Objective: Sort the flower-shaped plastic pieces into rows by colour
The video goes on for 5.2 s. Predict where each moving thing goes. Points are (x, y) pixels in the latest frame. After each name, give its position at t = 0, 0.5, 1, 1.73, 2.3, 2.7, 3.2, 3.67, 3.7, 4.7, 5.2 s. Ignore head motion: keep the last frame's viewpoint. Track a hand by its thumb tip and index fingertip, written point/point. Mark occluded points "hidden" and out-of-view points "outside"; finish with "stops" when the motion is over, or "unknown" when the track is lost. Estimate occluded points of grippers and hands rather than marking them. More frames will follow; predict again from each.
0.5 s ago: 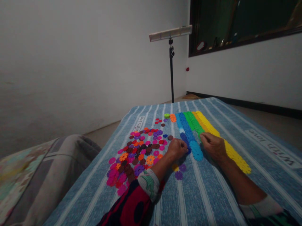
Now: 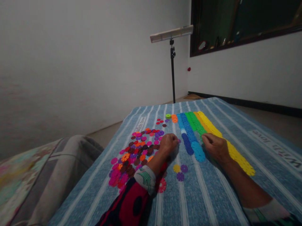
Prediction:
dark blue flower piece: (167, 137) (167, 137) (166, 135) (192, 152) hidden hidden hidden hidden hidden hidden hidden
dark blue flower piece: (157, 131) (157, 131) (157, 131) (157, 131) (157, 131) (157, 131) (157, 131) (152, 131) (152, 131) (191, 151) hidden
left hand: (176, 142)/(177, 142) (165, 138)/(166, 137) (164, 137)/(164, 136) (188, 153)/(188, 154) (164, 137)/(164, 135) (164, 144)/(160, 139) (151, 132)/(152, 130) (151, 133)/(152, 132) (150, 132)/(152, 131) (187, 150)/(189, 151) (150, 137)/(151, 135)

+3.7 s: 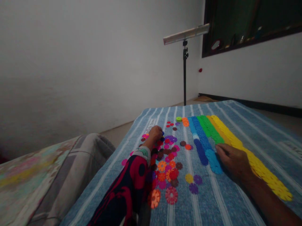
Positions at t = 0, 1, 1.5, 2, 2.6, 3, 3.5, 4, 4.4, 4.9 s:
dark blue flower piece: (163, 133) (206, 159) hidden hidden hidden hidden hidden hidden hidden hidden
left hand: (160, 134)/(162, 133) (200, 157)/(202, 158) (160, 139)/(161, 137) unknown
right hand: (217, 148)/(214, 149) (218, 145)/(213, 147) (216, 147)/(213, 148) (216, 147)/(213, 148) (216, 146)/(213, 148) (217, 146)/(213, 148) (204, 159)/(201, 158) (193, 175)/(191, 175) stops

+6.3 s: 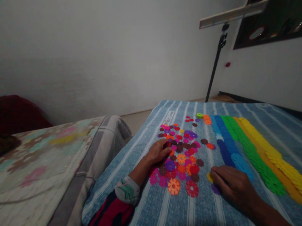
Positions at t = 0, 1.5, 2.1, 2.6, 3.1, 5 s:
left hand: (170, 148)/(170, 146) (191, 129)/(188, 128) (195, 124)/(194, 125) (195, 118)/(194, 118) (193, 123)/(193, 123) (191, 136)/(191, 133)
right hand: (215, 174)/(211, 175) (214, 165)/(211, 173) unknown

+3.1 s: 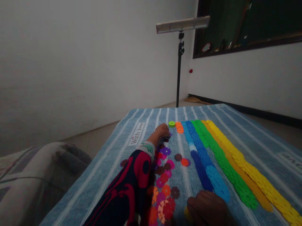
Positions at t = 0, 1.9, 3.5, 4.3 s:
left hand: (167, 137)/(168, 136) (167, 155)/(166, 152) (159, 154)/(159, 150) (157, 152)/(157, 148)
right hand: (191, 203)/(196, 214) (199, 202)/(195, 207) unknown

